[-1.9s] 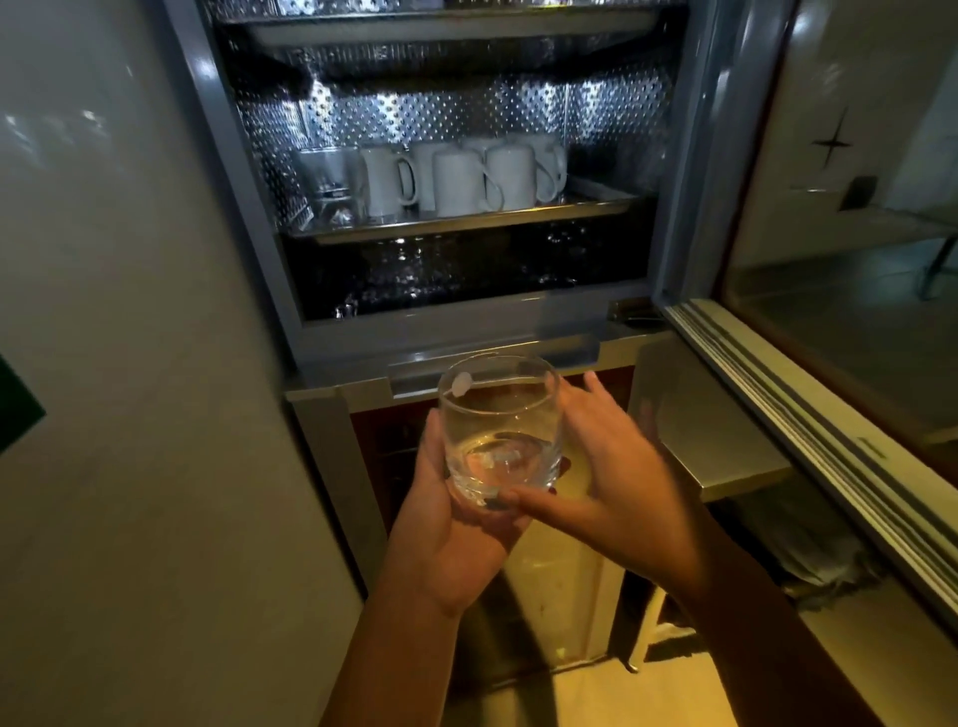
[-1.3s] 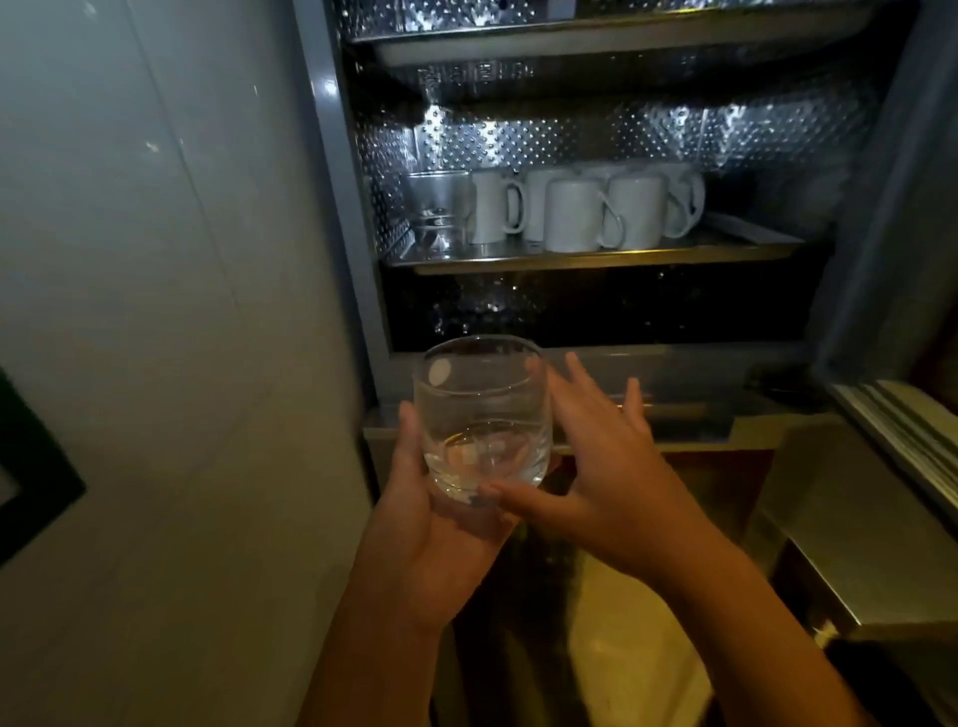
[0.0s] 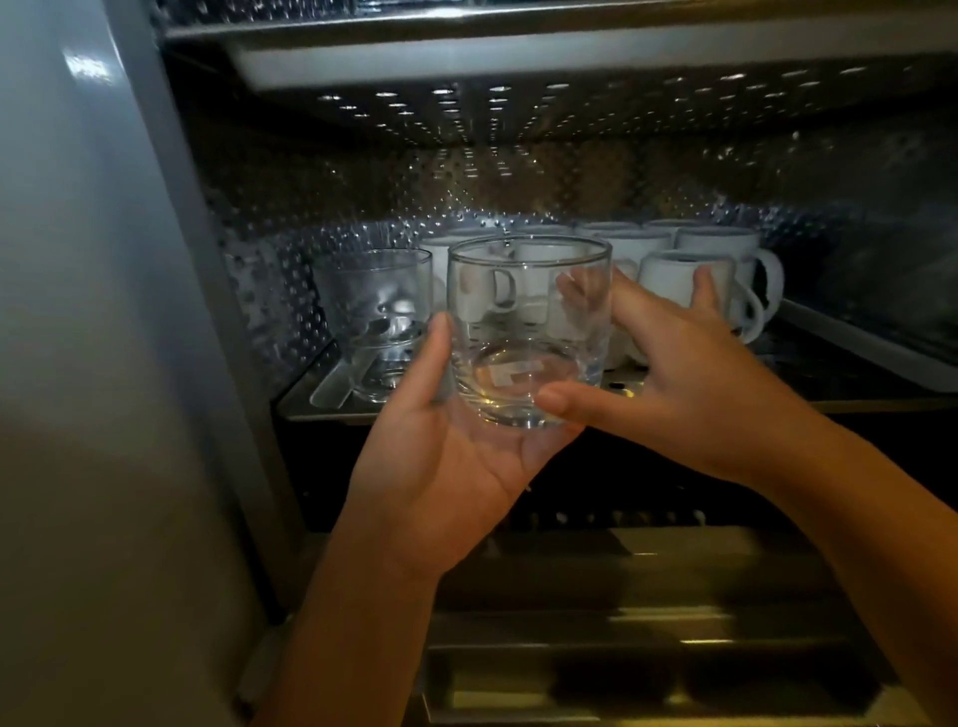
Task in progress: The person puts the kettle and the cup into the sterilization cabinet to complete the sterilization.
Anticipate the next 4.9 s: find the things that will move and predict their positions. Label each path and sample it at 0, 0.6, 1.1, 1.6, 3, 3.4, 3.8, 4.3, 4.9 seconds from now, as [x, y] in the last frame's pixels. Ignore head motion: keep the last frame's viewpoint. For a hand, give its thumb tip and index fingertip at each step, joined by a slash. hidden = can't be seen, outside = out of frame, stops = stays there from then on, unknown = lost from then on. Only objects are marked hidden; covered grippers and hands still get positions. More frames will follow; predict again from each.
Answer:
short clear glass cup: [530, 330] [513, 315] [513, 308] [495, 319] [493, 329] stops
left hand: [458, 311]/[546, 314] [446, 302]/[536, 299] [430, 315]/[535, 368] [430, 382]/[508, 431] [438, 382]/[542, 440] [455, 383]/[555, 419] [589, 441]/[568, 378] [575, 523]/[550, 428] outside
right hand: [534, 402]/[541, 248] [529, 373]/[515, 249] [520, 341]/[525, 245] [487, 343]/[505, 261] [468, 346]/[513, 272] [508, 327]/[540, 274] [576, 433]/[575, 324] [572, 534]/[577, 396] outside

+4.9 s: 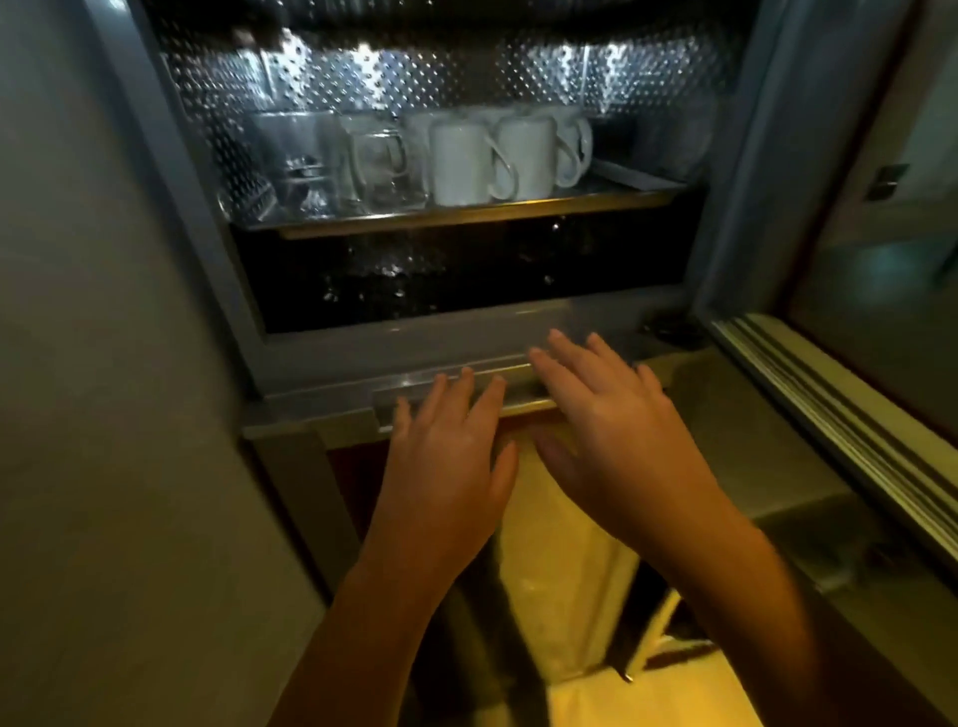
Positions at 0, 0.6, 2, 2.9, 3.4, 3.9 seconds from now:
glass-paneled sterilization cabinet door: [876, 247] [876, 247] [876, 247] outside outside outside
left hand: [521, 424]/[504, 352] [794, 654]/[760, 507] unknown
right hand: [524, 414]/[523, 325] [794, 695]/[774, 569] unknown

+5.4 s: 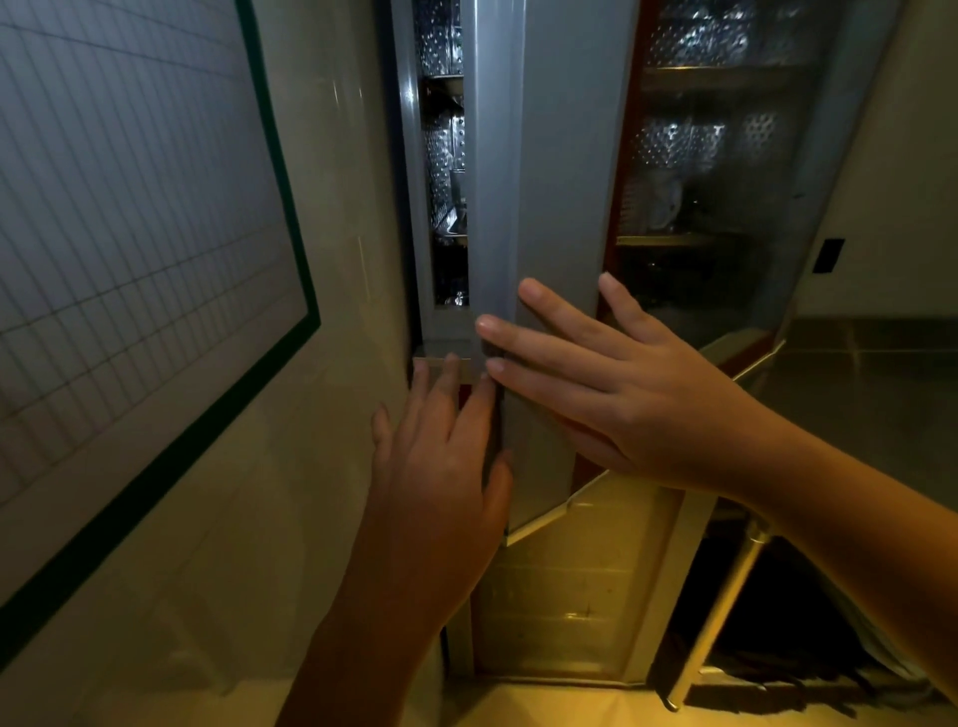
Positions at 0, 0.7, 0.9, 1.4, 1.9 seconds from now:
glass-paneled sterilization cabinet door: [666, 172] [613, 177] [605, 177] [587, 178] [587, 186]
left hand: [500, 445]/[478, 372] [462, 423]/[439, 368] [468, 404]/[448, 362] [470, 386]/[455, 348] [473, 368]/[458, 328]
right hand: [551, 395]/[491, 346] [502, 388]/[454, 338] [500, 373]/[458, 327] [486, 341]/[472, 286] [476, 334]/[497, 280]

